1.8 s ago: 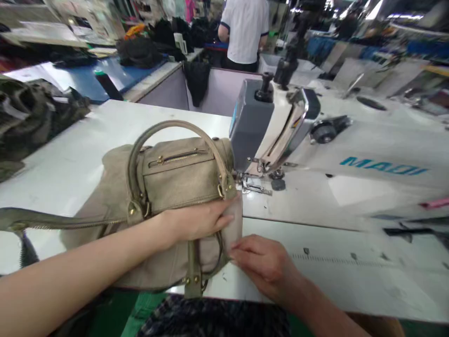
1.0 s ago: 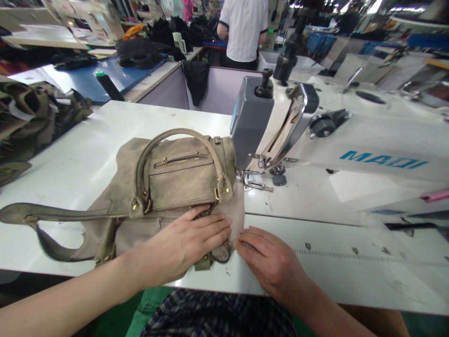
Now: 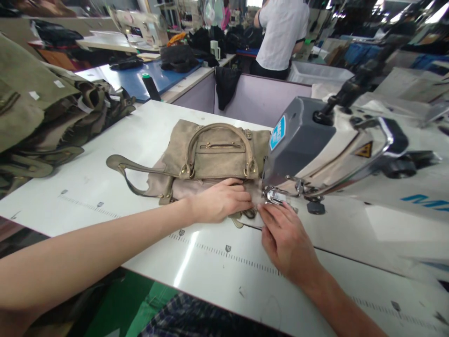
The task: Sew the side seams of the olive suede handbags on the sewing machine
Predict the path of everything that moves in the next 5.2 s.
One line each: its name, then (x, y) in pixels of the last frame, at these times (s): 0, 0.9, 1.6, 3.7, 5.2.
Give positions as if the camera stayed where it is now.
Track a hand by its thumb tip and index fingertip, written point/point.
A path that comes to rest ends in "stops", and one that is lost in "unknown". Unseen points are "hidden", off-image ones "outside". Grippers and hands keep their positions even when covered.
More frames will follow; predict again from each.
olive suede handbag: (207, 167) (175, 174) (126, 280) (114, 249) (131, 273)
left hand: (243, 208)/(253, 210) (160, 222)/(166, 212) (197, 192)/(193, 171) (197, 149)/(225, 134) (231, 199)/(227, 192)
right hand: (266, 227)/(256, 207) (223, 223)/(219, 194) (233, 278)/(218, 258) (220, 275)/(208, 272) (235, 291)/(215, 274)

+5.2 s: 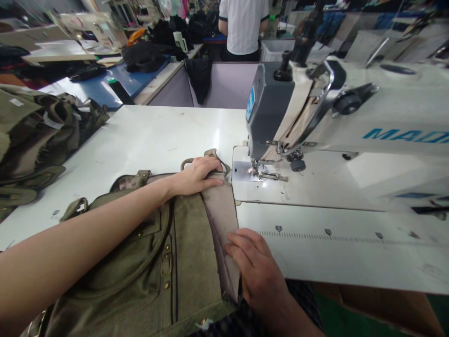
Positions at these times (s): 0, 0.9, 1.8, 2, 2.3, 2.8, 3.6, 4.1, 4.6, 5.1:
olive suede handbag: (144, 262) (146, 260) (142, 267) (140, 270) (155, 247) (177, 226) (180, 214) (181, 202) (146, 243) (156, 240)
left hand: (225, 182)/(220, 177) (229, 184)/(224, 180) (232, 186)/(221, 182) (230, 188)/(222, 182) (239, 173)/(231, 168) (248, 168)/(246, 163) (246, 161)/(246, 159) (224, 182)/(241, 185) unknown
right hand: (243, 255)/(222, 247) (240, 234)/(222, 231) (241, 268)/(229, 241) (240, 260)/(226, 244) (254, 232)/(234, 221) (268, 228)/(246, 214) (265, 223)/(245, 208) (253, 244)/(234, 235) (271, 246)/(252, 226) (249, 263)/(234, 245)

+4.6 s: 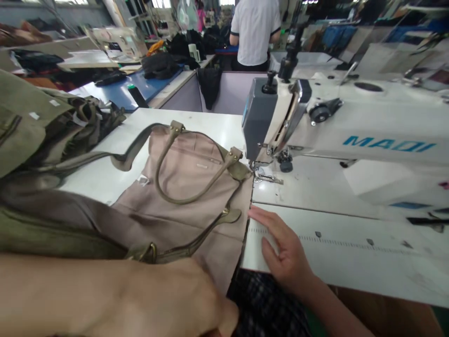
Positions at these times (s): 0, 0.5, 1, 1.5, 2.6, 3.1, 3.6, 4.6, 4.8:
olive suede handbag: (147, 225) (156, 222) (154, 228) (159, 224) (173, 214) (178, 185) (178, 220) (173, 219) (175, 215)
right hand: (259, 239)/(242, 219) (238, 254)/(225, 236) (243, 235)/(232, 227) (241, 231)/(230, 224) (259, 238)/(245, 232) (251, 209)/(239, 208) (237, 234)/(227, 240) (252, 229)/(239, 224) (251, 218)/(240, 214)

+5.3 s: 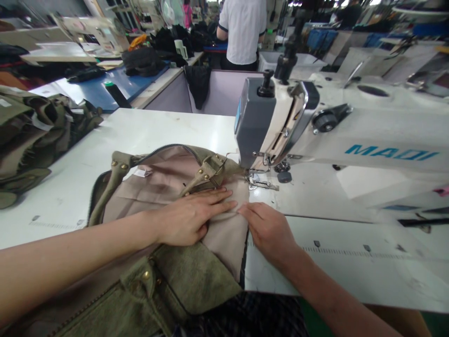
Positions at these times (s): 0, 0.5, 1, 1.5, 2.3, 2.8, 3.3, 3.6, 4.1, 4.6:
olive suede handbag: (158, 236) (164, 222) (168, 206) (169, 185) (166, 217) (167, 214) (179, 186) (181, 174) (187, 158) (189, 146)
left hand: (200, 225)/(236, 203) (203, 212)/(236, 192) (209, 193)/(238, 177) (221, 178)/(227, 174) (193, 288)/(234, 257) (217, 274)/(234, 258) (222, 236)/(242, 226) (226, 219)/(239, 214) (228, 190)/(242, 189) (219, 176)/(234, 159)
right hand: (249, 212)/(237, 213) (247, 214)/(234, 209) (246, 213)/(235, 211) (251, 210)/(238, 206) (247, 273)/(235, 276) (253, 276)/(238, 272) (255, 246)/(237, 234) (253, 227)/(237, 216) (255, 212)/(243, 192) (257, 212)/(242, 195)

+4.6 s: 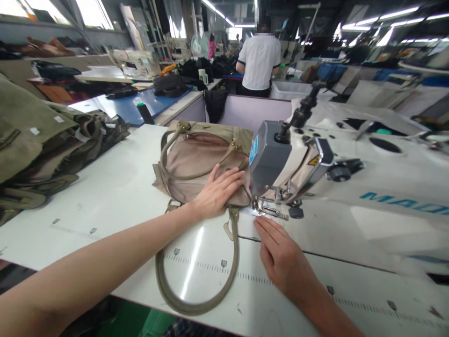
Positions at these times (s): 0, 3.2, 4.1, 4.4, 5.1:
olive suede handbag: (203, 167) (134, 229) (35, 270) outside (127, 245)
left hand: (229, 198)/(245, 183) (118, 295)/(133, 239) outside unknown

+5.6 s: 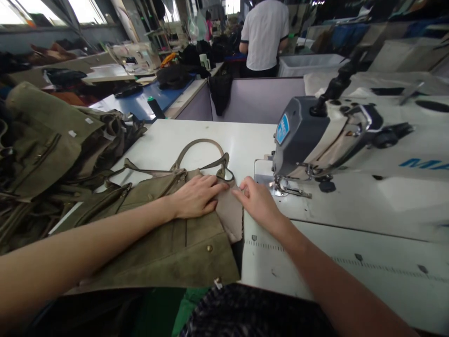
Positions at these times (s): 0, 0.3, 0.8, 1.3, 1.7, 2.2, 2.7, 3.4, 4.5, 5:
olive suede handbag: (161, 234) (157, 236) (162, 234) (167, 233) (165, 235) (163, 238) (189, 231) (200, 209) (208, 200) (208, 230)
left hand: (213, 201)/(225, 188) (229, 188)/(227, 182) (239, 186)/(236, 182) (240, 192)/(236, 185) (241, 193)/(236, 186) (242, 192)/(236, 184) (259, 183)/(256, 180) (271, 177)/(271, 176) (244, 165)/(255, 167) (239, 266)/(245, 265)
right hand: (237, 192)/(238, 194) (245, 250)/(230, 246) (236, 248)/(225, 249) (235, 256)/(225, 250) (243, 260)/(228, 250) (240, 263)/(228, 252) (269, 250)/(252, 245) (284, 239)/(264, 233) (281, 235)/(270, 245) (288, 270)/(268, 256)

